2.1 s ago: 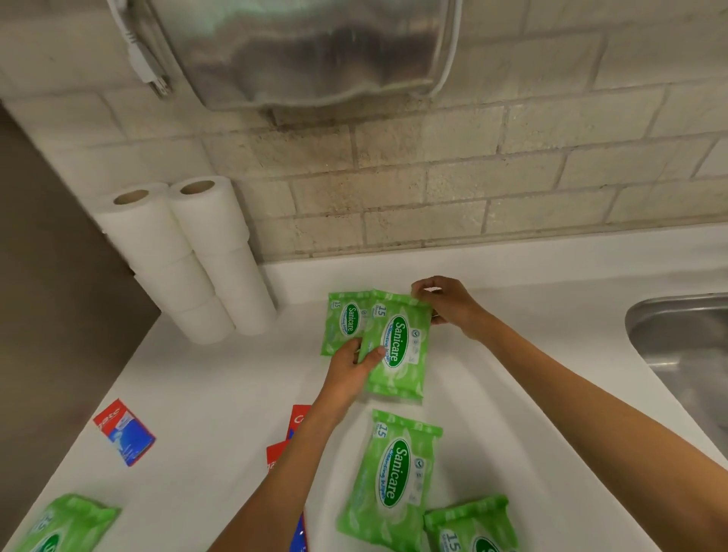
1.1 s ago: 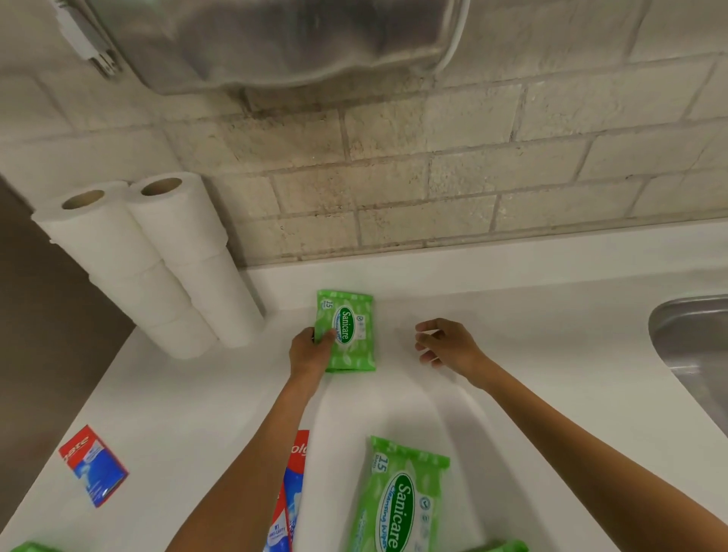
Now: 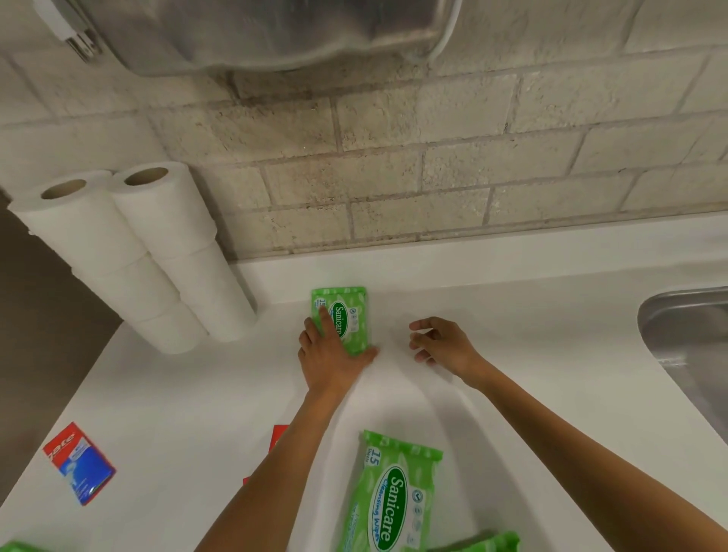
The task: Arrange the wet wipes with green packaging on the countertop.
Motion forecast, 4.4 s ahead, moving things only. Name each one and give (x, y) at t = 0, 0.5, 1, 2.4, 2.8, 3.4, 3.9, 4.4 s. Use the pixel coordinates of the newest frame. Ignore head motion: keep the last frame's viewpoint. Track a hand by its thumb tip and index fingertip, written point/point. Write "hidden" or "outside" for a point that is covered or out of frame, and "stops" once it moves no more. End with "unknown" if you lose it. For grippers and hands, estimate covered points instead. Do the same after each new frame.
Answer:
green Sanicare wet wipes pack: hidden hidden outside outside outside outside (294, 457) (332, 351)
left hand: (379, 346)/(318, 304) (377, 336)/(318, 299) (368, 402)/(335, 365) outside outside outside (241, 440)/(255, 476) (314, 353)/(317, 362)
right hand: (413, 336)/(409, 328) (414, 337)/(410, 331) (401, 382)/(400, 370) outside outside (259, 512)/(260, 529) (311, 412)/(312, 422) (376, 327)/(376, 333)

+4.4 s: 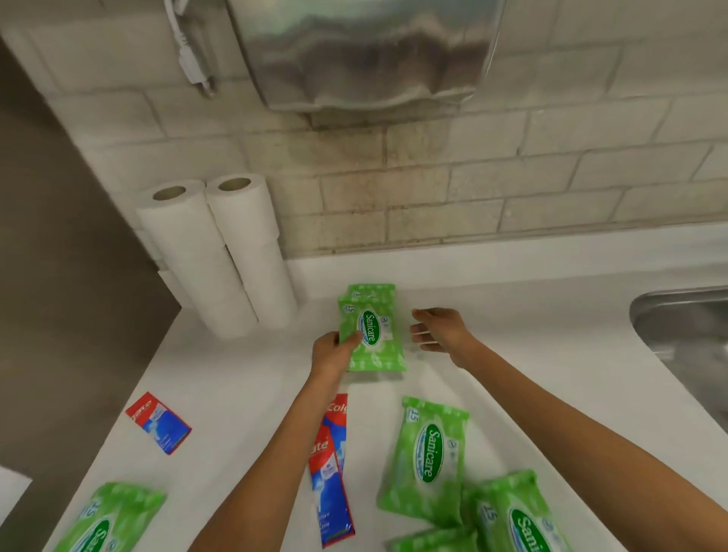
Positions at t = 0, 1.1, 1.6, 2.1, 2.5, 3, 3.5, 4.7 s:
green Sanicare wet wipes pack: (371, 333) (373, 314) stops
green Sanicare wet wipes pack: (105, 526) (105, 526) (105, 526) (105, 526) (105, 526) (105, 526) (121, 523) (297, 396)
left hand: (360, 332)/(361, 340) (362, 310)/(352, 316) (356, 318)/(352, 329) (354, 311)/(336, 302) (339, 336)/(327, 325) (204, 465)/(192, 448) (119, 541)/(66, 547) (284, 389)/(289, 387)
right hand: (412, 311)/(412, 316) (405, 315)/(408, 318) (397, 318)/(391, 315) (396, 302)/(402, 293) (357, 325)/(353, 325) (243, 430)/(241, 425) (196, 479)/(194, 475) (308, 410)/(306, 420)

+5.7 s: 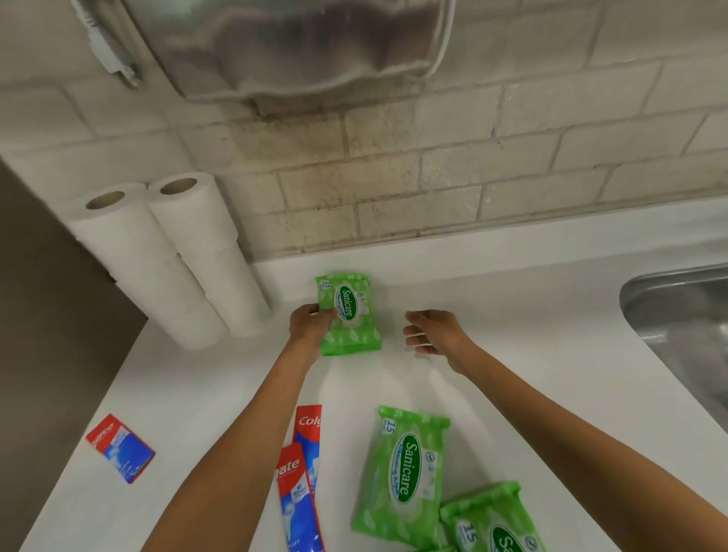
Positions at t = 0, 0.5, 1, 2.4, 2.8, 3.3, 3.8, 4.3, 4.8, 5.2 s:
green Sanicare wet wipes pack: (404, 473) (404, 473) (404, 473) (410, 469) (411, 463) (408, 390) (424, 358) (412, 329) (409, 325) (401, 313)
left hand: (336, 313)/(333, 310) (334, 310)/(334, 308) (329, 312)/(319, 315) (434, 486)/(376, 454) (417, 466)/(392, 455) (409, 390)/(402, 377) (355, 361)/(354, 360) (333, 341)/(331, 339) (337, 347)/(339, 348) (328, 344)/(330, 344)
right hand: (406, 313)/(404, 319) (410, 322)/(406, 326) (415, 322)/(411, 326) (463, 418)/(460, 412) (469, 421)/(464, 417) (420, 396)/(416, 397) (429, 358)/(435, 364) (417, 335)/(434, 326) (411, 353)/(415, 321) (405, 338)/(409, 309)

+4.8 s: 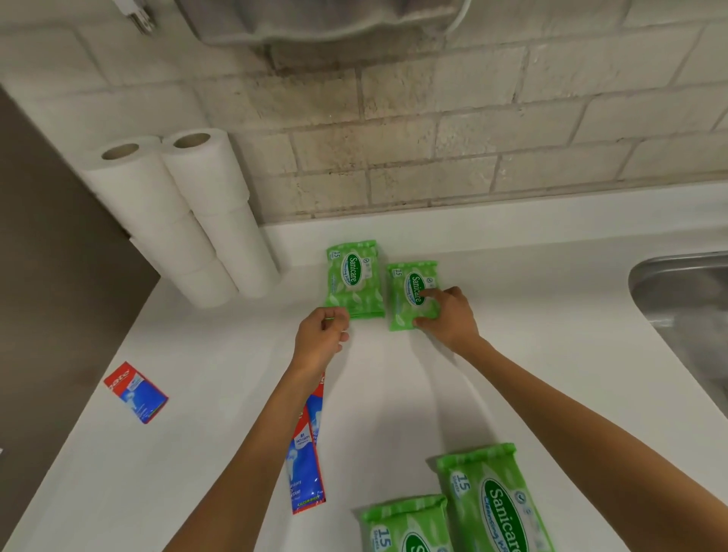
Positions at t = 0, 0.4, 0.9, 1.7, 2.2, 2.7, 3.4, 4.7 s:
green Sanicare wet wipes pack: (414, 294) (407, 282) (407, 276) (410, 279) (410, 279) (410, 279) (410, 279) hidden
green Sanicare wet wipes pack: (408, 528) (408, 528) (408, 528) (408, 528) (408, 528) (416, 512) (393, 491) (419, 280)
left hand: (343, 309)/(345, 311) (334, 306)/(335, 308) (331, 312)/(334, 309) (367, 378)/(368, 373) (387, 483)/(366, 459) outside/(367, 542) outside/(387, 525) (336, 304)/(334, 293)
right hand: (414, 321)/(421, 291) (409, 307)/(415, 279) (408, 300)/(415, 273) (419, 350)/(430, 336) (427, 423)/(436, 407) (463, 496)/(463, 480) (468, 509)/(466, 499) (430, 275)/(440, 300)

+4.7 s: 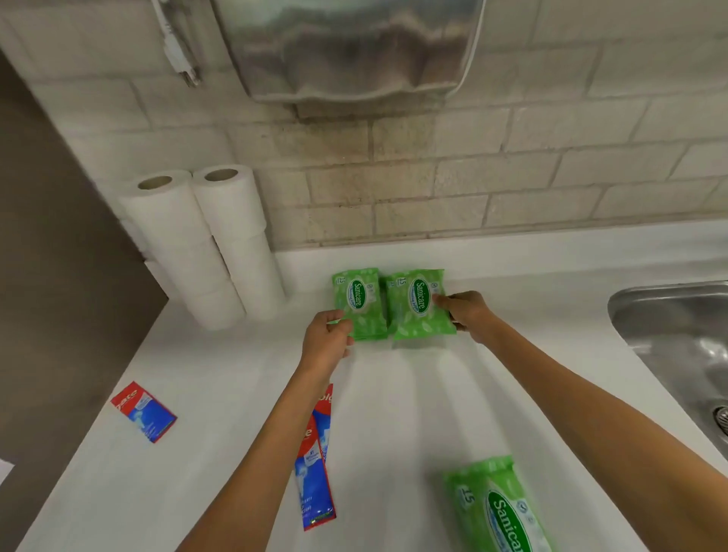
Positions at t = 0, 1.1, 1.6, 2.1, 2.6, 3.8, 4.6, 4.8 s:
green Sanicare wet wipes pack: (419, 303) (407, 294) (408, 292) (414, 312) stops
green Sanicare wet wipes pack: (500, 512) (500, 512) (500, 512) (500, 512) (498, 511) (440, 419) (418, 295) (414, 286)
left hand: (346, 322)/(344, 312) (349, 316)/(346, 307) (352, 319)/(349, 311) (396, 379)/(391, 368) (453, 476)/(438, 489) (431, 424)/(430, 423) (360, 334)/(363, 332) (350, 327)/(353, 322)
right hand: (430, 298)/(439, 321) (410, 325)/(417, 284) (412, 325)/(422, 278) (448, 361)/(458, 346) (508, 449)/(517, 449) (457, 430)/(455, 433) (430, 295)/(437, 299) (421, 286)/(430, 292)

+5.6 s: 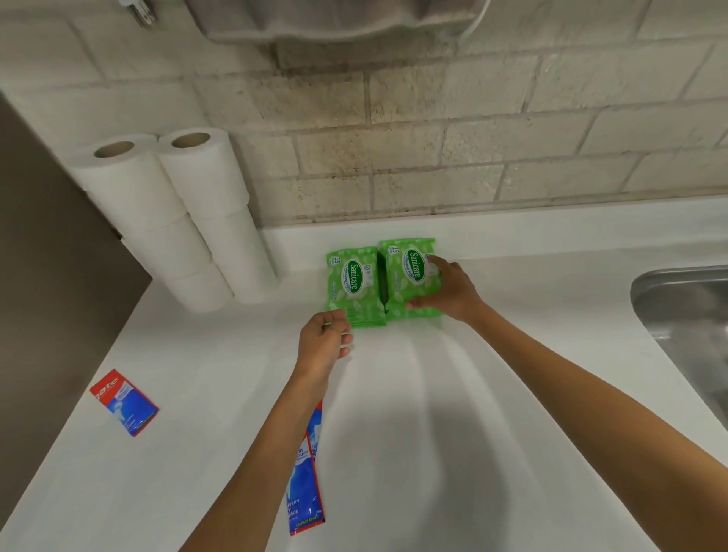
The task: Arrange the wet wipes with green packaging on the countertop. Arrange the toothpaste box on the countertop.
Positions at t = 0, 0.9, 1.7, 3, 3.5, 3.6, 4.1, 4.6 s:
red and blue Colgate toothpaste pack: (303, 487) (303, 487) (293, 487) (516, 355) (514, 324) (518, 325) (517, 311) (504, 282)
left hand: (342, 319)/(347, 311) (302, 341)/(301, 332) (307, 453)/(290, 406) (457, 360)/(448, 338) (467, 345)/(457, 325) (470, 345)/(462, 325) (480, 344)/(470, 329) (466, 340)/(456, 326)
right hand: (405, 306)/(429, 257) (396, 295)/(428, 255) (345, 423)/(348, 404) (505, 339)/(510, 352) (511, 315)/(516, 306) (512, 319)/(513, 298) (503, 334)/(493, 309) (491, 305)/(483, 282)

